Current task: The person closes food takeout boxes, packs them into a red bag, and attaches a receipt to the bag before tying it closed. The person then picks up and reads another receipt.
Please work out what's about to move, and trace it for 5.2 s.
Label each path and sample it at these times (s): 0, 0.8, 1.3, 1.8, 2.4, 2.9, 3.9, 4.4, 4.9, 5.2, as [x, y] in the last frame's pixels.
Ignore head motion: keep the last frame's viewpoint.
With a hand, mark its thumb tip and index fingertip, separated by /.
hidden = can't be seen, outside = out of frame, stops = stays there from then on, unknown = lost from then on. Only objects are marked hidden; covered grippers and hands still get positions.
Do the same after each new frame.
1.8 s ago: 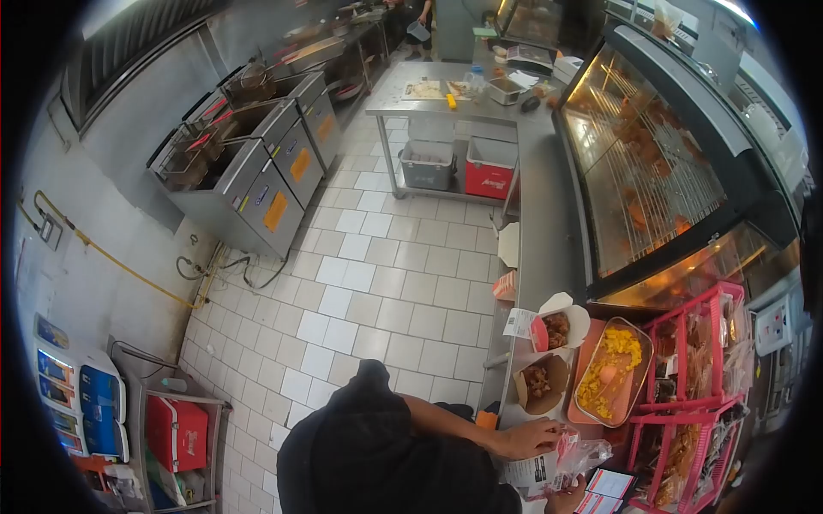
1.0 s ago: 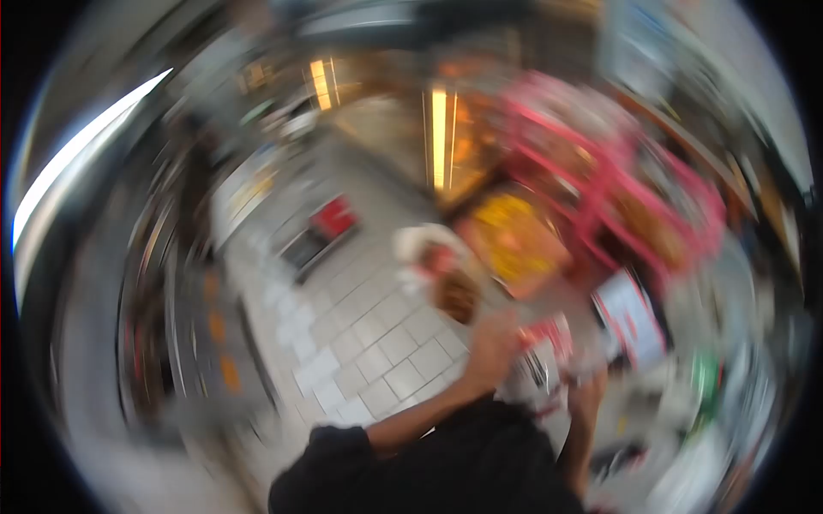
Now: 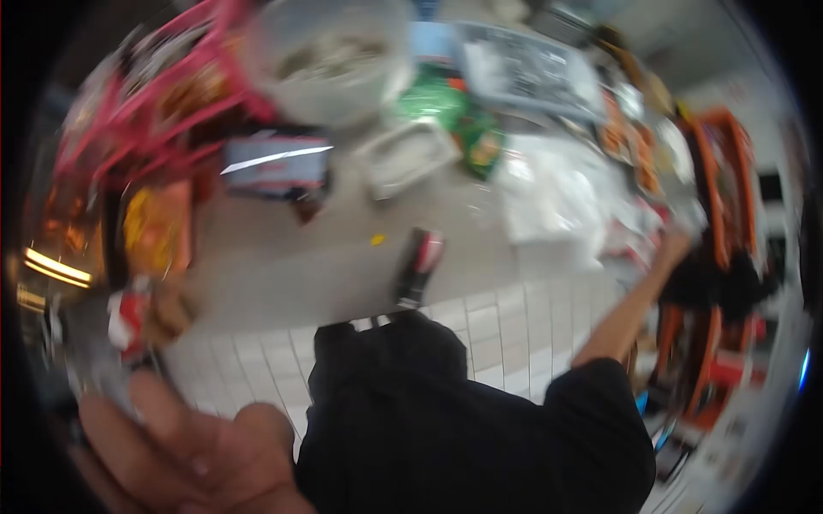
clear plastic bag with red takeout box and attached receipt: [635, 239] [592, 219] stops
red and white takeout box of chicken: [129, 321] [129, 321] [142, 312] [159, 315] [145, 319] [152, 306] stops
brown paper takeout box of chicken: [167, 315] [167, 315] [167, 315] [218, 279] stops
long white printed receipt: hidden hidden [142, 280] [175, 330] [170, 346] [127, 378] [114, 275] [117, 274] [105, 285] [105, 289]
left hand: outside [85, 386]/[93, 384] [148, 332]/[140, 335] [177, 340]/[174, 327] [167, 348]/[166, 337] [130, 386]/[113, 367] [122, 309]/[92, 253] [121, 299]/[94, 256] [111, 302]/[79, 270] [110, 303]/[78, 275]
right hand: [667, 230]/[667, 228] [400, 215]/[403, 199] [161, 309]/[165, 292] [226, 275]/[233, 266] [128, 320]/[135, 301] [154, 307]/[160, 293] [327, 360]/[334, 367] [354, 358]/[356, 359] [239, 232]/[242, 229] [236, 224]/[239, 216]

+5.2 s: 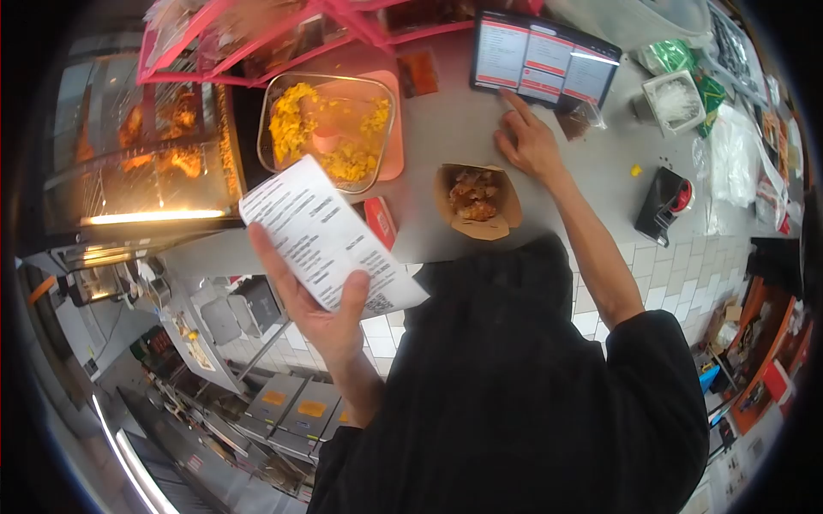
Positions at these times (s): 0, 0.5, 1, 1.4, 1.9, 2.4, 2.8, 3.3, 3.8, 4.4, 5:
long white printed receipt: [328, 240] [367, 230] [291, 258] [549, 264] [563, 190] [561, 197] [561, 197] hidden hidden hidden hidden
left hand: [361, 267]/[249, 229] [396, 280]/[295, 209] [330, 305]/[228, 260] [536, 295]/[545, 240] [562, 214]/[570, 188] [651, 297]/[657, 290] [721, 300]/[723, 298] [777, 321]/[776, 323] [794, 300]/[793, 301] unknown
right hand: [504, 133]/[509, 124] [519, 134]/[524, 128] [555, 199]/[557, 193] [573, 255]/[576, 252] [613, 306]/[614, 303] [677, 330]/[677, 328] [737, 311]/[738, 306] [664, 374]/[663, 374] [754, 322]/[751, 320] [793, 284]/[789, 282] unknown

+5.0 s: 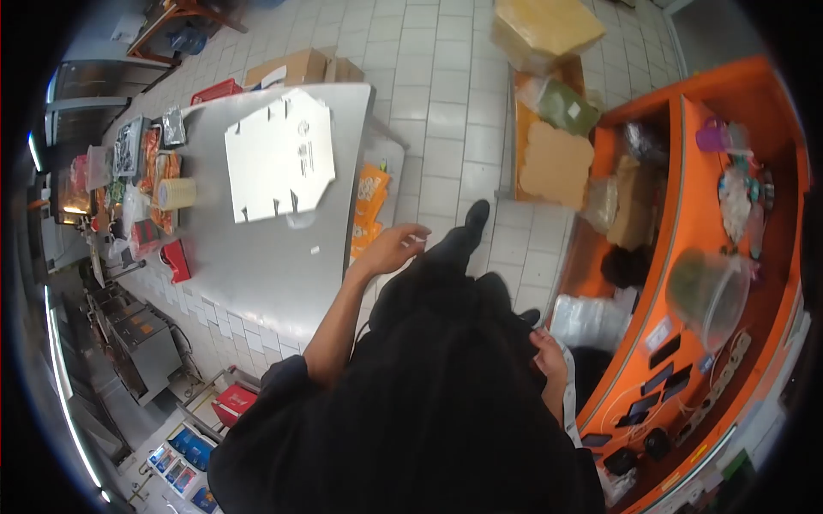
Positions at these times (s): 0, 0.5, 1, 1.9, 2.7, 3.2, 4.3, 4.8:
left hand: [420, 245]/[425, 232] outside [340, 80]/[346, 85] [228, 5]/[230, 7] outside outside outside [231, 19]/[235, 22]
right hand: [532, 336]/[530, 327] [550, 121]/[548, 125] outside outside outside outside outside outside

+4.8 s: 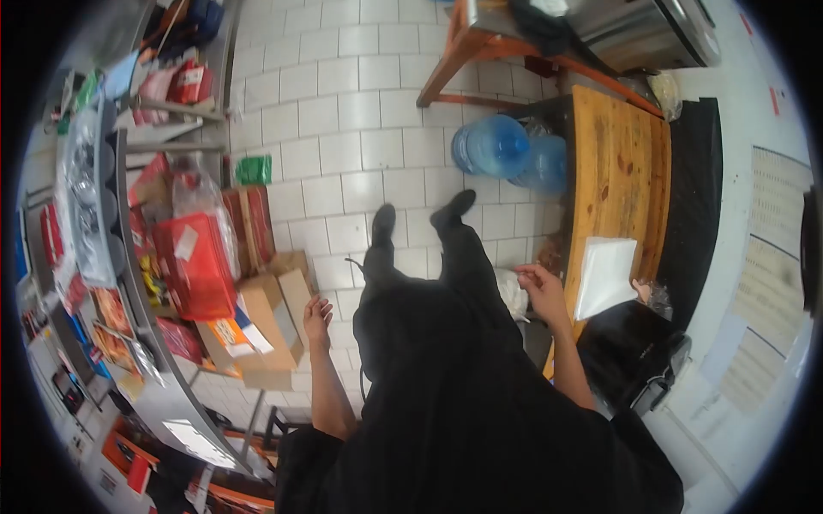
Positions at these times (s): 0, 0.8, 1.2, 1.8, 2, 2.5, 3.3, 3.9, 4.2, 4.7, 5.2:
silver foil pouch: hidden hidden hidden hidden hidden [565, 133] [469, 195] [353, 492] outside outside outside
left hand: [319, 304]/[321, 298] [339, 312]/[340, 307] [390, 277]/[394, 278] [420, 267]/[419, 271] [424, 276]/[423, 279] [393, 311]/[395, 315] [422, 403]/[422, 398] [371, 503]/[363, 503] outside outside outside
right hand: [525, 276]/[520, 269] [545, 170]/[542, 166] [540, 126]/[543, 126] [533, 126]/[536, 125] [545, 122]/[548, 122] [575, 139]/[578, 139] [492, 217]/[484, 210] [360, 486]/[357, 489] [345, 511]/[345, 512] outside outside

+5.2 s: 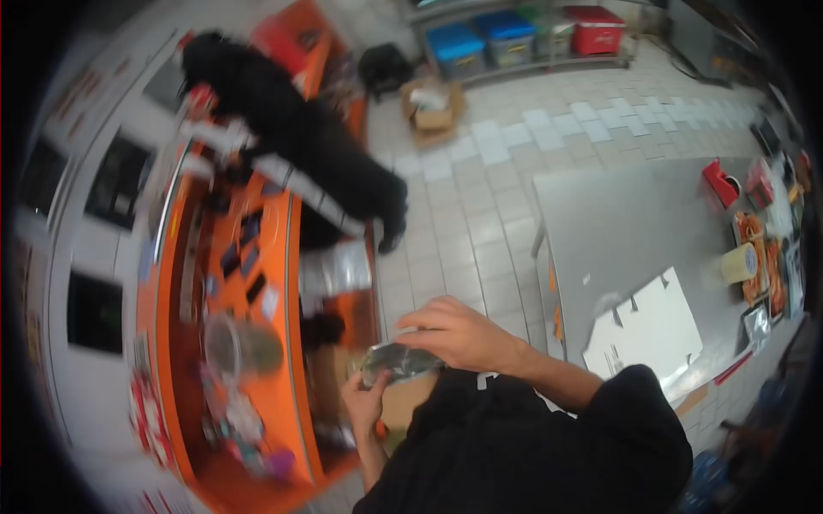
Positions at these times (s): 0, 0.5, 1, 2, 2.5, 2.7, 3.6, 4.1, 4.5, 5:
silver foil pouch: [399, 361] [432, 84] [475, 24] [676, 37] [732, 67] [753, 95] hidden hidden hidden hidden
left hand: [389, 371]/[383, 364] [413, 99]/[413, 100] [461, 32]/[460, 34] [576, 42]/[572, 46] [667, 43]/[666, 45] [712, 56]/[712, 58] [754, 124]/[755, 128] [773, 138]/[773, 142] [766, 138]/[765, 141] [778, 144]/[777, 147]
right hand: [429, 344]/[412, 340] [477, 152]/[480, 149] [484, 32]/[476, 34] [679, 41]/[679, 42] [731, 70]/[731, 72] [751, 96]/[753, 101] unknown

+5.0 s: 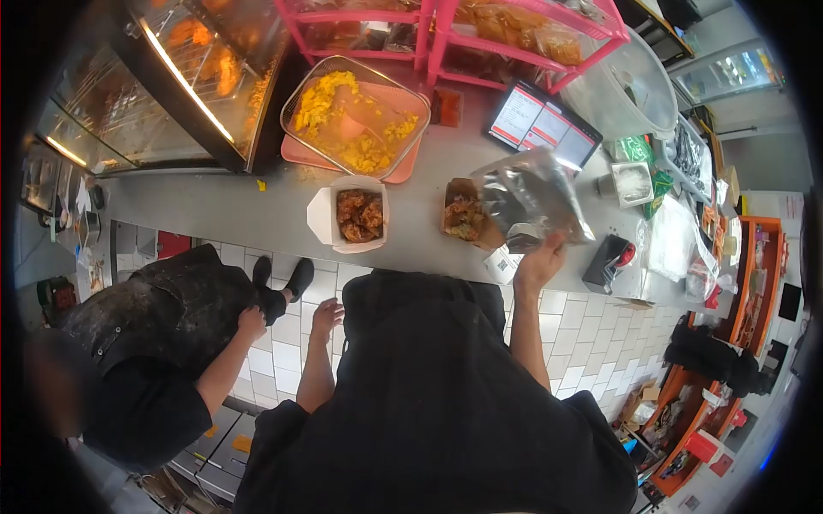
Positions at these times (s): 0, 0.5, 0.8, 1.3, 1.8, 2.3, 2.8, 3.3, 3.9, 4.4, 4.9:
silver foil pouch: [532, 198] [528, 201] [533, 209] [541, 218] [539, 215] [513, 111] [434, 115] [443, 115] stops
left hand: [333, 304]/[336, 298] [336, 314]/[338, 310] [334, 312]/[337, 308] [335, 311]/[337, 307] [335, 312]/[336, 307] [341, 319]/[342, 313] [346, 305]/[347, 296] [334, 329]/[337, 323] [334, 307]/[335, 298] [332, 341]/[334, 331] [340, 265]/[305, 212]
right hand: [565, 233]/[551, 223] [557, 238]/[540, 231] [562, 243]/[546, 234] [571, 252]/[565, 240] [565, 250]/[565, 237] [504, 116]/[495, 115] [456, 122]/[459, 117] [522, 376]/[511, 320] [479, 245]/[505, 185] [447, 244]/[490, 206] [433, 257]/[460, 216]

